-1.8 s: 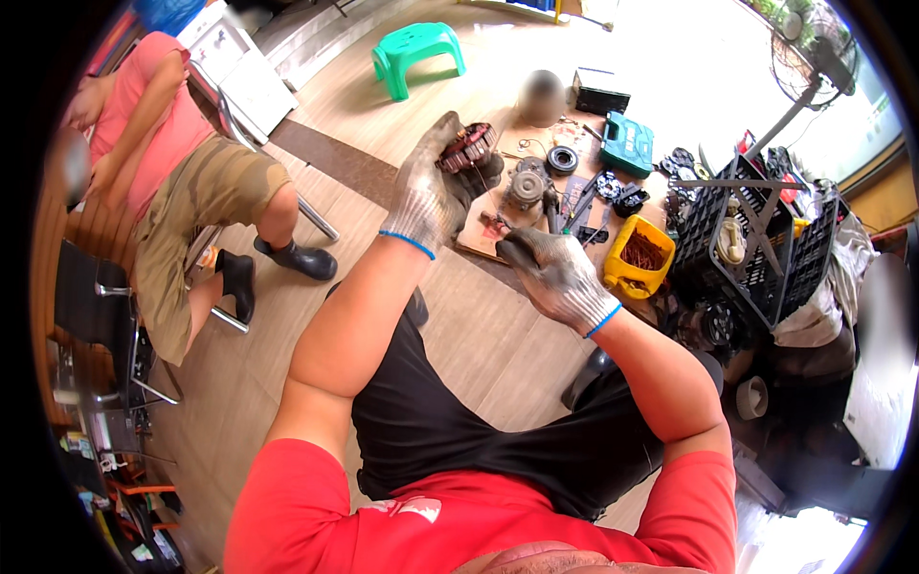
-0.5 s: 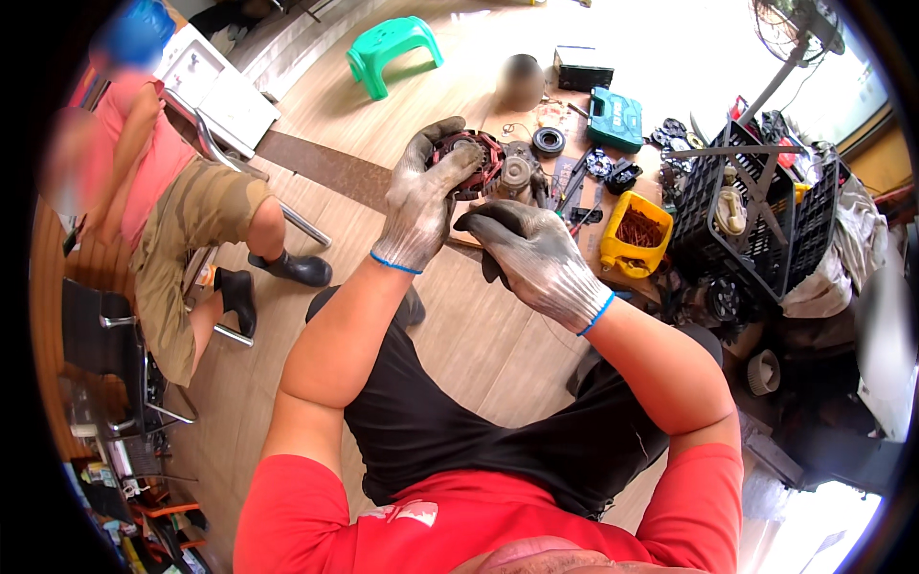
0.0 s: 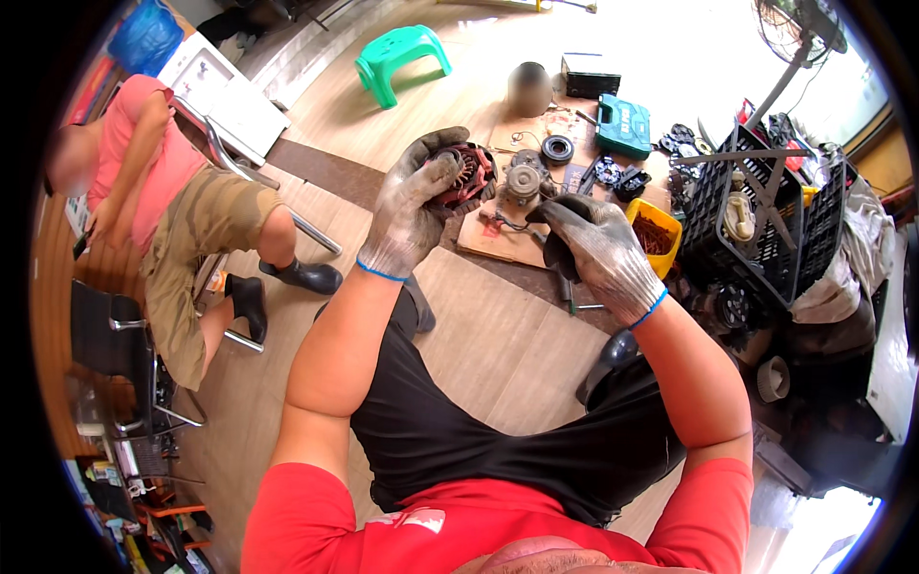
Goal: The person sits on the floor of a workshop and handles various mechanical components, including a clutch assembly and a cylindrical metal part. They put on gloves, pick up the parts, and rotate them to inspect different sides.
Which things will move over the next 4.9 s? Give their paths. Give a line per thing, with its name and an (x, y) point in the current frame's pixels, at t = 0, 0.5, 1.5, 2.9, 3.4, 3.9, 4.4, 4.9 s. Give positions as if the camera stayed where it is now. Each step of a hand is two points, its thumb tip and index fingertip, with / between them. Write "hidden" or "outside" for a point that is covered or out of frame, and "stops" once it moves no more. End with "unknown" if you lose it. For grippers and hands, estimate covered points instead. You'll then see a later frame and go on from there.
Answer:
round motor stator with copper wire windings: (462, 177) (417, 148) (390, 150) (461, 178) (430, 161) (478, 183) (373, 149) (438, 173)
left hand: (445, 159)/(461, 137) (383, 123)/(420, 123) (354, 130)/(391, 132) (443, 157)/(455, 141) (398, 132)/(432, 132) (456, 157)/(467, 147) (345, 130)/(374, 131) (411, 147)/(435, 144)
right hand: (545, 212)/(538, 218) (502, 290)/(497, 292) (483, 332)/(475, 325) (540, 215)/(534, 216) (542, 263)/(528, 236) (480, 239)/(466, 227) (476, 326)/(480, 332) (505, 291)/(507, 244)

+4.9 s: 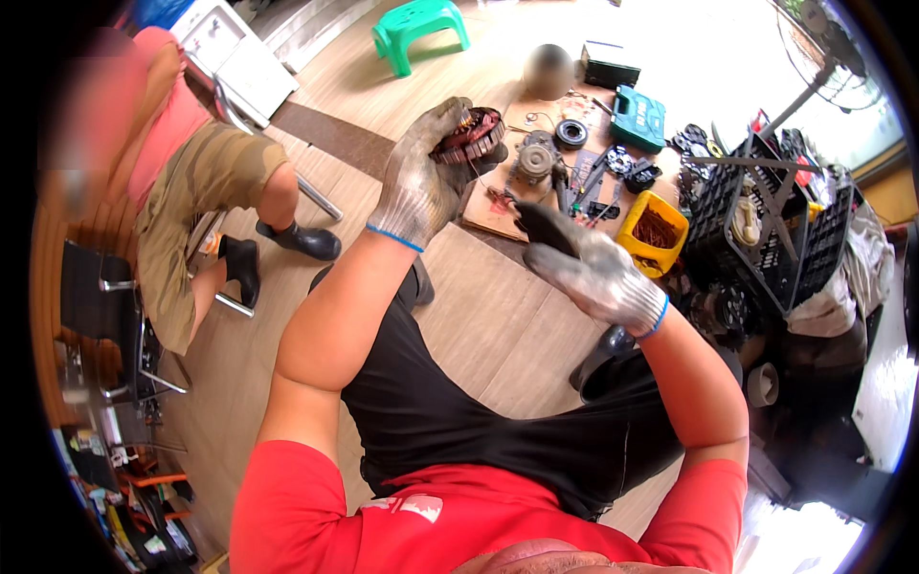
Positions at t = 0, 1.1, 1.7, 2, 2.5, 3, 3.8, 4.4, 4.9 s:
round motor stator with copper wire windings: (468, 136) (468, 131) (510, 160) (487, 145) (399, 117) (499, 157) (475, 143) (480, 143) (502, 163)
left hand: (443, 106)/(467, 106) (441, 98)/(478, 103) (497, 131)/(511, 126) (461, 110)/(484, 114) (363, 91)/(408, 98) (484, 125)/(492, 119) (449, 106)/(481, 109) (458, 109)/(485, 115) (487, 130)/(497, 126)
right hand: (529, 263)/(530, 216) (551, 227)/(550, 250) (547, 226)/(529, 207) (492, 220)/(488, 227) (504, 345)/(500, 342) (518, 236)/(514, 200) (587, 180)/(575, 193) (579, 196)/(578, 167) (490, 204)/(491, 228)

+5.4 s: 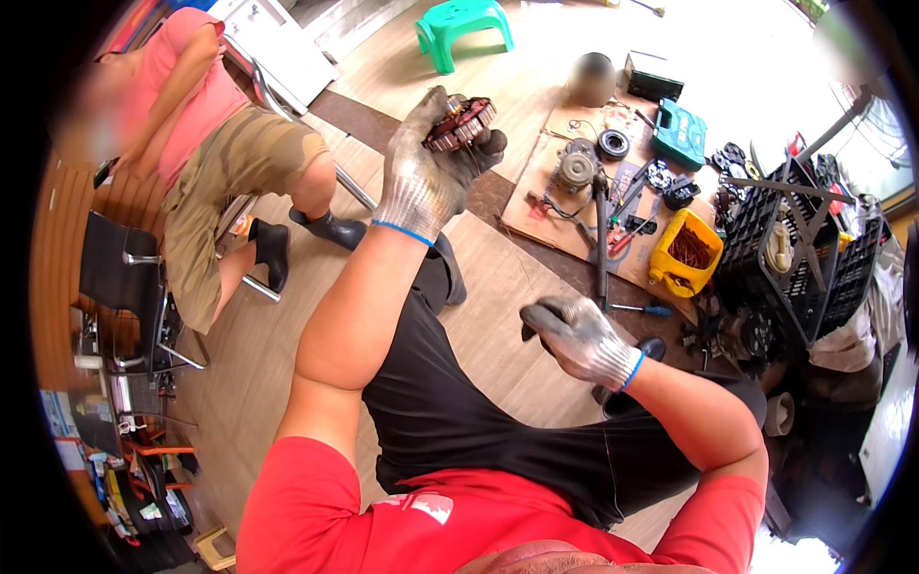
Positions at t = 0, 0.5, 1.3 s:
round motor stator with copper wire windings: (459, 125) (530, 163) (546, 166)
left hand: (429, 95)/(462, 103) (515, 131)/(527, 129) (524, 130)/(543, 137)
right hand: (533, 324)/(529, 326) (556, 264)/(562, 230) (558, 220)/(566, 231)

